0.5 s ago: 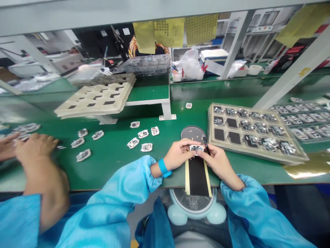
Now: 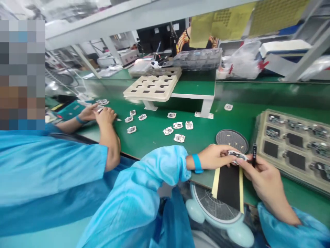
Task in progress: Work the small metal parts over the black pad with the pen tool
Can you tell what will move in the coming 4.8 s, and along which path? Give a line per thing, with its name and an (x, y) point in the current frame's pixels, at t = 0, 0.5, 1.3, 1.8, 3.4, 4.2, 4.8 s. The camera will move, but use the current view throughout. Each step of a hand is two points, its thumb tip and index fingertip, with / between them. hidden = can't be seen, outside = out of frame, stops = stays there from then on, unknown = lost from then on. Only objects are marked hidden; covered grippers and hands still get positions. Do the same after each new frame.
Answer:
black pen-like tweezers: hidden hidden (249, 158) hidden (238, 138) (249, 136) (254, 135)
small white housing with metal parts: (237, 156) (238, 155) (238, 151) (229, 142) (223, 135) hidden hidden
left hand: (237, 159)/(242, 154) (237, 158)/(239, 154) (229, 154)/(235, 152) (222, 145)/(225, 144) (216, 134)/(218, 134) (197, 100)/(194, 96) (201, 104)/(198, 101)

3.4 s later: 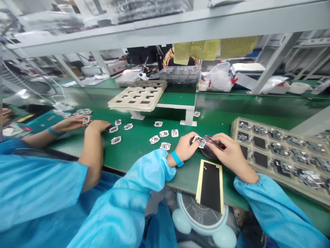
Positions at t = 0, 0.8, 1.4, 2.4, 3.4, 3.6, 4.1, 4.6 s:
black pen-like tweezers: (215, 143) (223, 141) (227, 140) (242, 165) (251, 172) (253, 175) (245, 179) (242, 178)
small white housing with metal parts: (200, 141) hidden hidden (161, 110) stops
small white housing with metal parts: (197, 114) (197, 114) hidden (207, 163) stops
left hand: (198, 140)/(200, 141) (182, 110)/(179, 106) (185, 113)/(183, 110) (212, 167)/(212, 164) (213, 165)/(213, 162) stops
right hand: (208, 144)/(210, 144) (219, 141)/(216, 149) (213, 146)/(215, 145) (227, 165)/(230, 163) (239, 169)/(244, 170) (236, 172)/(241, 172) (228, 175)/(229, 172) (225, 174)/(224, 170)

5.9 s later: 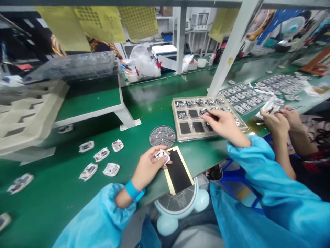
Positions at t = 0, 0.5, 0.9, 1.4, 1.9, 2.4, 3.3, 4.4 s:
black pen-like tweezers: (211, 115) (184, 109) (185, 106) (175, 143) (177, 149) (177, 150) (182, 143) (173, 146)
small circuit board: hidden hidden (182, 108) (166, 152) (163, 153) (164, 154) (171, 151) (164, 153)
right hand: (203, 117)/(202, 121) (181, 115)/(183, 114) (182, 112)/(181, 107) (166, 152)/(168, 148) (166, 152)/(166, 152) (169, 154)/(165, 154) (174, 150)/(173, 146) (165, 152)/(173, 155)

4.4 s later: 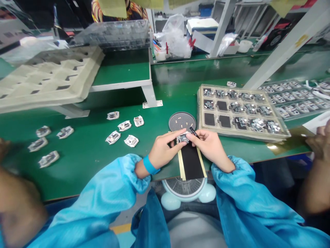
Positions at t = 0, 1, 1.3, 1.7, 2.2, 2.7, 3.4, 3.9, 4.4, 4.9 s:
black pen-like tweezers: (194, 134) (197, 132) (198, 132) (199, 133) (193, 133) (187, 132) (190, 134) (206, 137) (222, 140) (210, 131)
small white housing with metal parts: (183, 138) (184, 138) (187, 138) (187, 137) (195, 136) (190, 136) (176, 134) (148, 116) (122, 98) (132, 97)
small white housing with metal parts: (139, 121) (139, 121) (139, 121) (139, 121) (139, 121) (139, 121) (139, 121) (139, 121) (139, 121) (180, 133)
right hand: (186, 137)/(192, 143) (187, 140)/(191, 134) (187, 141)/(190, 132) (188, 141)/(190, 132) (184, 146)/(186, 132) (179, 140)/(184, 135) (184, 137)/(180, 136) (184, 114)/(184, 115) (216, 141)/(214, 142) (198, 137)/(198, 134)

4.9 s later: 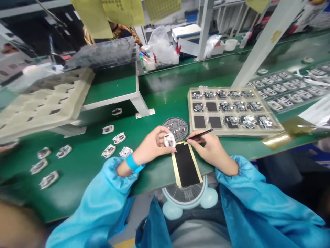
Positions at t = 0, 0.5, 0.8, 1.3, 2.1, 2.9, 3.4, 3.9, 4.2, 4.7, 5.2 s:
black pen-like tweezers: (200, 135) (201, 137) (201, 137) (204, 136) (203, 146) (203, 145) (202, 143) (204, 143) (210, 101) (200, 102) (190, 141)
small white housing with metal parts: (169, 141) (176, 149) (176, 149) (177, 149) (176, 148) (176, 148) (176, 147) (176, 148) (169, 146) (167, 149) (173, 143)
small circuit board: hidden hidden hidden hidden hidden hidden hidden hidden hidden (192, 109) (177, 148)
left hand: (175, 151)/(169, 135) (181, 158)/(182, 144) (180, 157)/(182, 143) (181, 157)/(182, 143) (179, 147)/(182, 141) (176, 153)/(182, 141) (176, 153)/(182, 141) (177, 152)/(181, 142) (177, 148)/(173, 140) (176, 146)/(174, 143) (175, 149)/(177, 134)
right hand: (189, 142)/(189, 139) (191, 141)/(190, 139) (191, 141)/(191, 138) (193, 140)/(195, 139) (190, 149)/(188, 148) (190, 152)/(188, 147) (193, 148)/(194, 145) (195, 151)/(197, 149) (199, 102)/(200, 106) (191, 110)/(193, 108) (179, 149)/(182, 149)

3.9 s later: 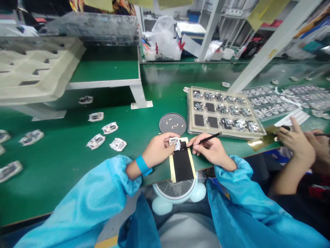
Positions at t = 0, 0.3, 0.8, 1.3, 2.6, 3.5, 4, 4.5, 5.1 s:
black pen-like tweezers: (205, 140) (215, 101) (205, 100) (192, 137) (190, 134) (189, 135) (190, 136) (196, 141) (191, 144)
small circuit board: hidden hidden (196, 106) (178, 143) (177, 140) (177, 138) (179, 141) stops
left hand: (176, 147)/(180, 138) (178, 143)/(173, 135) (178, 140)/(174, 138) (176, 143)/(177, 129) (180, 147)/(179, 131) (180, 146)/(180, 132) (176, 140)/(181, 133) (179, 140)/(180, 135) (180, 142)/(182, 137)
right hand: (196, 147)/(197, 145) (205, 100)/(204, 104) (195, 107)/(197, 106) (181, 143)/(183, 144) (179, 142)/(184, 134) (180, 142)/(182, 135) (179, 143)/(182, 135) (181, 145)/(181, 135) (186, 147)/(179, 141)

